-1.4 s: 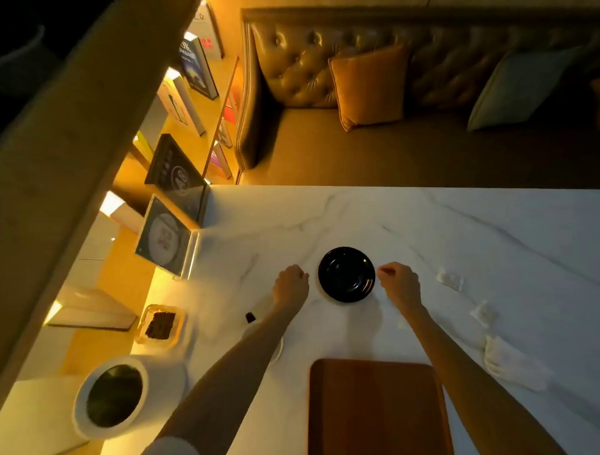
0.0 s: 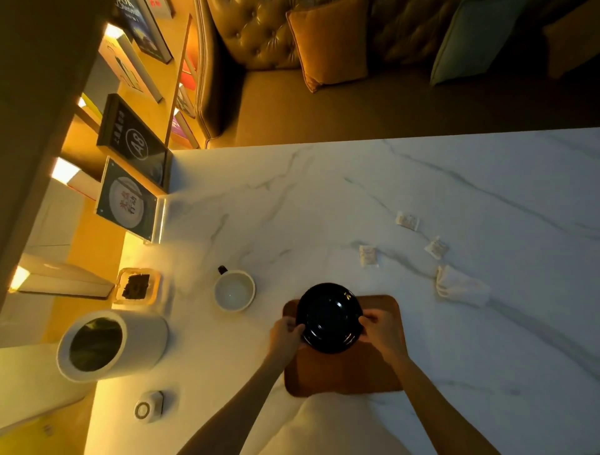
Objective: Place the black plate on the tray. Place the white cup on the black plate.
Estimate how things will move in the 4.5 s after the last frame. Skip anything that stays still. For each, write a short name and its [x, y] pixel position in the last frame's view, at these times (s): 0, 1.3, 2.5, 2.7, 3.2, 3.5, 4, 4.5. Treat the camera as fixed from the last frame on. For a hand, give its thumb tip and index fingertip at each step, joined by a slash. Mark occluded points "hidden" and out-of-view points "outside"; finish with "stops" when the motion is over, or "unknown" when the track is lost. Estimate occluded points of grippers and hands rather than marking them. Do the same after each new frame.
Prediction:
black plate: [329, 317] [318, 344] stops
white cup: [233, 290] [233, 290] [233, 290] [233, 290] [235, 289] [236, 291] [293, 350] [324, 358]
left hand: [303, 326]/[302, 327] [290, 357]/[288, 354] [224, 320]/[216, 321] [213, 304]/[207, 305] [227, 305]/[221, 286] [229, 308]/[223, 286] [282, 365]/[276, 338] [312, 370]/[307, 341]
right hand: [361, 321]/[357, 317] [350, 346]/[350, 341] [306, 308]/[307, 309] [267, 290]/[270, 289] [248, 290]/[249, 273] [243, 296]/[248, 276] [309, 359]/[310, 336] [338, 369]/[337, 348]

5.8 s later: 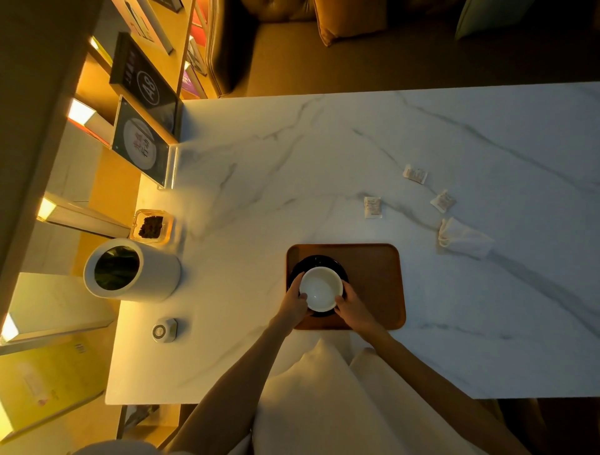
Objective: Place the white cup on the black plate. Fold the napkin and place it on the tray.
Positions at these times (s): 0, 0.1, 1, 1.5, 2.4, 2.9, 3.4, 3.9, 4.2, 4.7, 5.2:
white napkin: [464, 238] [464, 238] [464, 238] [464, 238] [464, 238] [464, 238] [446, 240] [450, 251] [461, 206] [542, 84] outside
left hand: [307, 297]/[308, 272] [307, 296]/[308, 273] [305, 295]/[305, 272] [322, 305]/[305, 270] [349, 252]/[350, 256] [378, 237]/[378, 240] [439, 223]/[436, 228] [465, 235]/[461, 230] [488, 181]/[476, 186] [495, 69]/[482, 65] unknown
right hand: [335, 296]/[336, 281] [334, 296]/[336, 280] [335, 295]/[338, 279] [323, 312]/[337, 271] [445, 274]/[441, 277] [470, 241]/[466, 247] [456, 210]/[457, 213] [461, 219]/[460, 218] [490, 174]/[492, 172] outside unknown

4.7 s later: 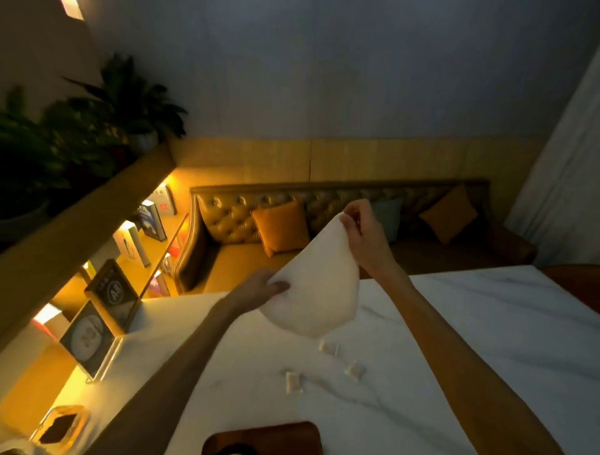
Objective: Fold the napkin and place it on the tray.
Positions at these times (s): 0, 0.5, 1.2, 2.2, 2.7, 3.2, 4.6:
white napkin: [317, 284] [206, 246] [126, 267] [123, 276] [103, 281] [90, 263] [154, 184]
left hand: [290, 279]/[291, 277] [121, 167]/[131, 176] [79, 183]/[87, 188] [100, 195]/[130, 198] [95, 190]/[108, 190] [51, 182]/[68, 183] [130, 256]/[143, 242]
right hand: [342, 216]/[342, 211] [291, 201]/[279, 202] [181, 228]/[162, 225] [97, 201]/[99, 184] [91, 185]/[93, 172] [129, 205]/[128, 201] [136, 83]/[132, 79]

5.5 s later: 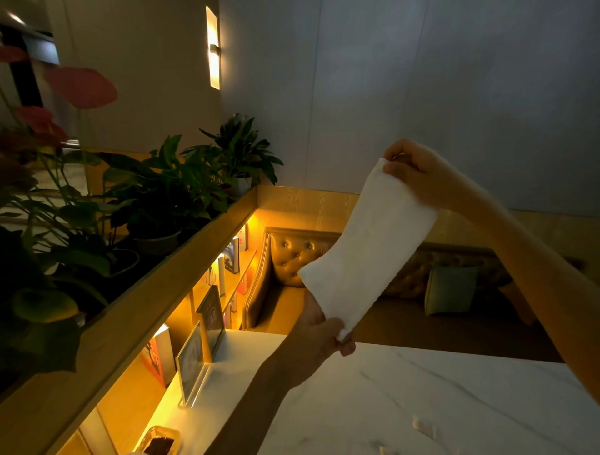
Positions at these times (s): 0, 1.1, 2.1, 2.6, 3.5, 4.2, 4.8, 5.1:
white napkin: [371, 246] [372, 253] [368, 281] [340, 322] [345, 377] [342, 392] [335, 398] [334, 372]
left hand: [353, 325]/[344, 280] [344, 315]/[337, 293] [304, 294]/[303, 282] [295, 319]/[292, 313] [346, 349]/[349, 333] [334, 351]/[347, 343] [342, 359]/[342, 337] [319, 337]/[323, 317]
right hand: [386, 163]/[382, 161] [374, 183]/[371, 178] [409, 227]/[403, 224] [379, 294]/[379, 292] [349, 357]/[347, 342] [341, 365]/[347, 351] [335, 366]/[343, 349] [354, 350]/[373, 300]

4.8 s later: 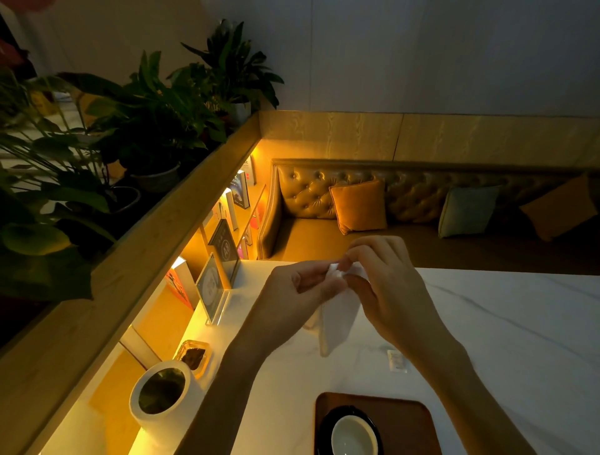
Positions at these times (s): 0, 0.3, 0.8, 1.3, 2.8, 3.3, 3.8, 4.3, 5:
white napkin: [337, 311] [336, 289] [332, 314] [343, 321] [403, 379] [415, 424] [441, 420] outside outside
left hand: [344, 276]/[344, 254] [318, 255]/[323, 235] [308, 283]/[298, 268] [319, 315]/[329, 312] [352, 361]/[372, 384] [374, 437]/[391, 400] [411, 396]/[412, 381] [418, 431]/[421, 439] outside
right hand: [338, 283]/[346, 266] [356, 266]/[380, 216] [369, 278]/[355, 287] [374, 285]/[355, 296] [449, 379]/[456, 393] outside/[452, 412] [475, 412]/[472, 440] [465, 454]/outside outside

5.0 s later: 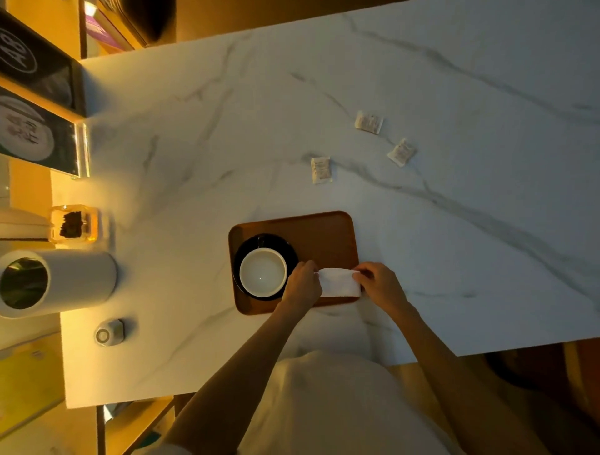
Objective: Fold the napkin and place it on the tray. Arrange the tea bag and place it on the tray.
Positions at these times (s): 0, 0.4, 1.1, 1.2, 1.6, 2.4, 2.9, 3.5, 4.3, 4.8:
small tea bag: [322, 169] [322, 169] [322, 169] [322, 169] [322, 169] [322, 169] [321, 166] [329, 166] [297, 163] [306, 178]
small tea bag: [368, 122] [368, 122] [368, 122] [368, 122] [368, 122] [368, 122] [368, 122] [368, 122] [364, 118] [323, 148]
left hand: [315, 273]/[316, 271] [317, 292]/[317, 275] [322, 284]/[322, 271] [324, 288]/[322, 271] [313, 305]/[317, 280] [319, 209]/[313, 200] [313, 169]/[312, 169] [302, 170]/[309, 179] [300, 159]/[310, 154] [296, 155]/[322, 169]
right hand: [356, 273]/[356, 270] [354, 271]/[354, 267] [350, 273]/[354, 270] [350, 272]/[354, 265] [350, 287]/[351, 270] [387, 221]/[391, 217] [334, 160]/[336, 162] [333, 162]/[335, 159] [369, 117]/[372, 110] [320, 150]/[318, 143]

